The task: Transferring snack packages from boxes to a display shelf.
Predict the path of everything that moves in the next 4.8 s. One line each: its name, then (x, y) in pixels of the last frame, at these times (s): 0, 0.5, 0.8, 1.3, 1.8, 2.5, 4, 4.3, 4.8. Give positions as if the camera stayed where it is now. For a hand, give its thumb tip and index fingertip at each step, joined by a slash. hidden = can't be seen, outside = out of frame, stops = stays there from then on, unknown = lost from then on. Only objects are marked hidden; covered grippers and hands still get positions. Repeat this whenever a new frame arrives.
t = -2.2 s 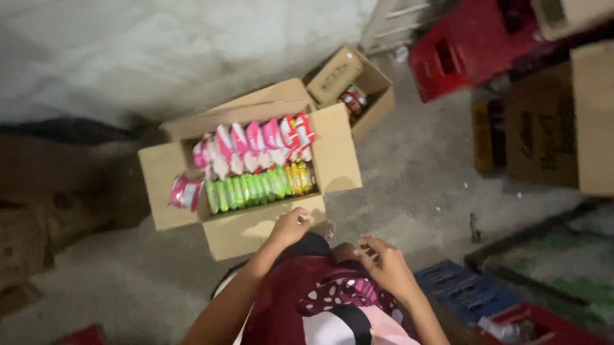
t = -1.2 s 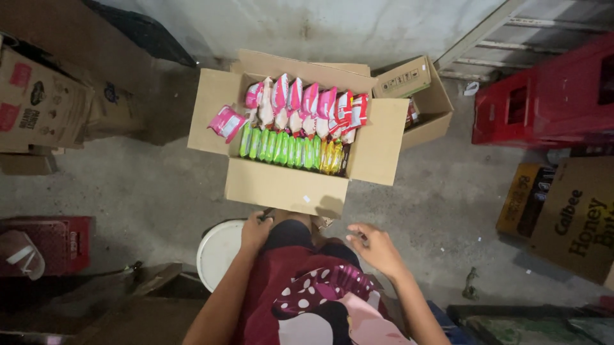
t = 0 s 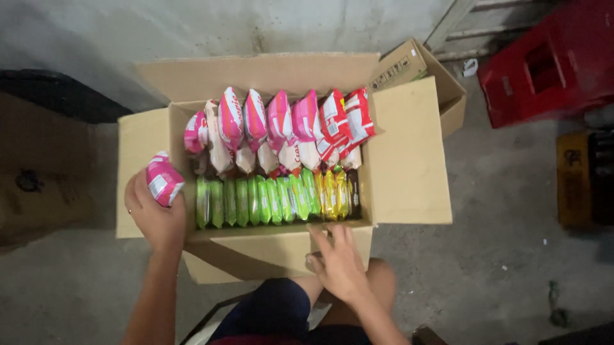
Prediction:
pink and white Whoopie snack pack: (164, 179) (246, 208) (240, 226) (263, 198) (275, 193) hidden (263, 188) stops
red Doowee donut pack: (333, 123) (333, 123) (333, 123) (333, 123) (330, 125) (258, 218) (256, 232) (264, 229) (276, 230)
left hand: (175, 193)/(141, 170) (255, 229)/(245, 198) (238, 248)/(229, 214) (253, 209)/(253, 189) (268, 201)/(264, 182) (240, 222)/(250, 199) (253, 245)/(262, 214) (255, 231)/(262, 205) (265, 230)/(254, 194)
right hand: (310, 258)/(312, 226) (304, 251)/(308, 228) (304, 253)/(309, 231) (329, 211)/(333, 197) (324, 142)/(336, 140) (247, 269)/(246, 265) (263, 255)/(268, 244) (280, 249)/(277, 242) (282, 243)/(294, 226)

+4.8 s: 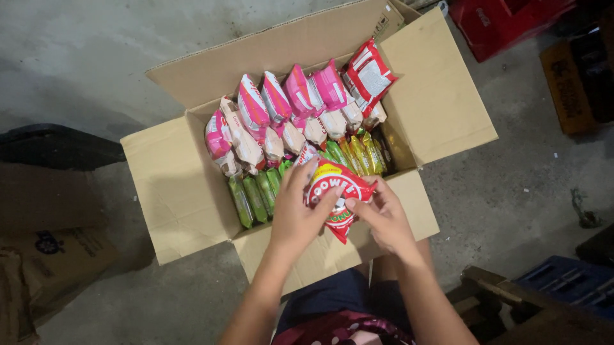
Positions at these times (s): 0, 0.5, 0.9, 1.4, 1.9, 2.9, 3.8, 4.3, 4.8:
red Doowee donut pack: (338, 195) (341, 178) (341, 180) (343, 183) (342, 183) (344, 178) (343, 163) (343, 164) (346, 170)
left hand: (338, 190)/(315, 160) (337, 198)/(328, 192) (334, 199)/(326, 191) (331, 201)/(326, 192) (338, 204)/(332, 197) (338, 193)/(332, 190) (338, 183)/(330, 178) (336, 183)/(330, 178) (323, 177)/(318, 174)
right hand: (349, 204)/(354, 185) (348, 200)/(362, 189) (347, 206)/(364, 191) (347, 208)/(363, 174) (348, 202)/(362, 178) (349, 197)/(362, 178) (348, 186)/(364, 168) (351, 183)/(364, 167) (356, 179)/(368, 165)

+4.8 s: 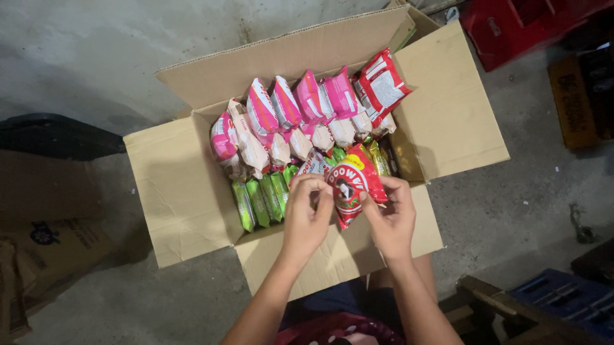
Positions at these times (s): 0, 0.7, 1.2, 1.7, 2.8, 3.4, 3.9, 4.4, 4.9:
red Doowee donut pack: (353, 185) (358, 186) (373, 187) (355, 164) hidden (355, 166) stops
red Doowee donut pack: (382, 85) (382, 85) (382, 85) (382, 85) (351, 164) (338, 201) (350, 198) (356, 194) (355, 194)
left hand: (329, 191)/(324, 187) (348, 196)/(342, 195) (313, 184)/(307, 183) (304, 195)/(308, 187) (287, 187)/(307, 182) (324, 214)/(318, 186) (316, 203)/(307, 191) (340, 205)/(335, 195) (341, 205)/(335, 194)
right hand: (362, 194)/(375, 181) (360, 190)/(374, 173) (383, 181)/(392, 165) (365, 165)/(372, 146) (376, 184)/(383, 173) (368, 199)/(358, 179) (362, 199)/(358, 189) (356, 204)/(365, 183) (352, 206)/(368, 181)

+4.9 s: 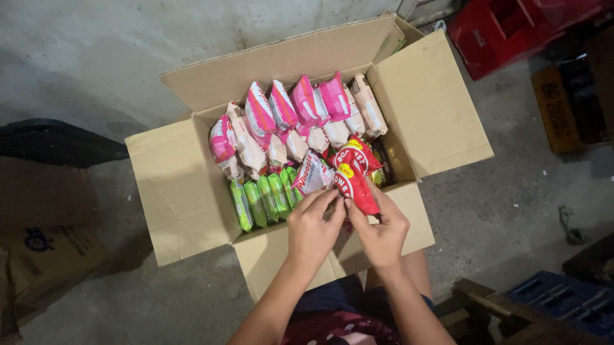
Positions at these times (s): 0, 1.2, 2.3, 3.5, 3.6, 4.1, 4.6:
red Doowee donut pack: (353, 189) (353, 190) (352, 192) (371, 203) (387, 207) (365, 238) (320, 221)
left hand: (340, 200)/(334, 189) (339, 205)/(332, 195) (339, 203)/(332, 198) (301, 204)/(299, 204) (296, 208)/(290, 206) (307, 237)/(323, 239) (321, 225)/(319, 215)
right hand: (351, 201)/(366, 177) (352, 202)/(366, 179) (352, 203)/(368, 182) (384, 200)/(390, 186) (403, 204)/(395, 187) (376, 234)/(368, 214) (352, 216)/(347, 198)

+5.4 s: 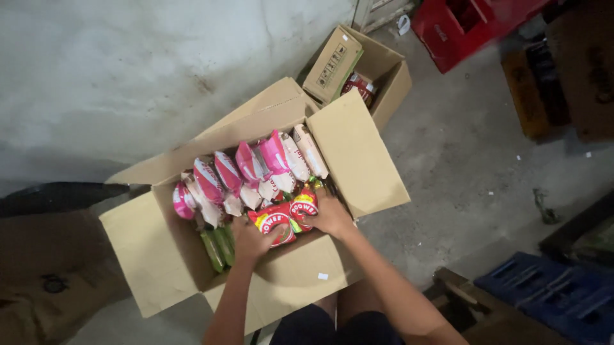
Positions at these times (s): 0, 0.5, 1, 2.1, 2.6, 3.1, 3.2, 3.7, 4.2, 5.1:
red Doowee donut pack: (304, 210) (345, 213) (411, 286) outside outside outside outside outside stops
red Doowee donut pack: (272, 226) (286, 217) (278, 216) outside outside outside outside outside outside outside
left hand: (284, 228)/(255, 219) (296, 221)/(292, 211) (285, 216)/(281, 208) outside outside outside outside outside outside outside
right hand: (305, 220)/(317, 191) (343, 226)/(359, 208) (419, 287)/(420, 273) outside outside outside outside outside outside outside

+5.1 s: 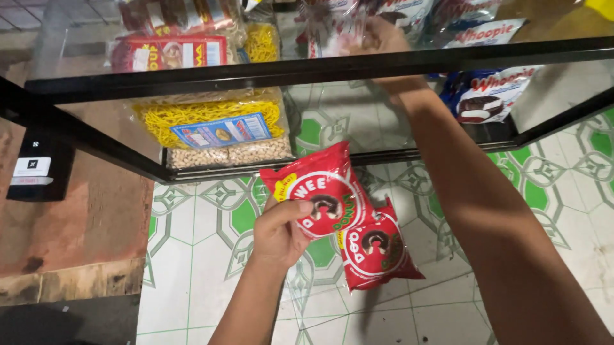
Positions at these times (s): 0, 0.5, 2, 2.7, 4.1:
pink and white Whoopie snack pack: (336, 38) (329, 47) (333, 56) (326, 37) hidden
red Doowee donut pack: (319, 195) (327, 189) (335, 177) (356, 119) (341, 44)
left hand: (305, 206)/(318, 172) (319, 199)/(324, 173) (336, 208)/(330, 185) (357, 136)/(344, 112) (331, 65)/(301, 44)
right hand: (344, 45)/(348, 30) (347, 50)/(365, 28) (331, 70)/(343, 69) (341, 48)/(349, 22) (343, 61)/(353, 25)

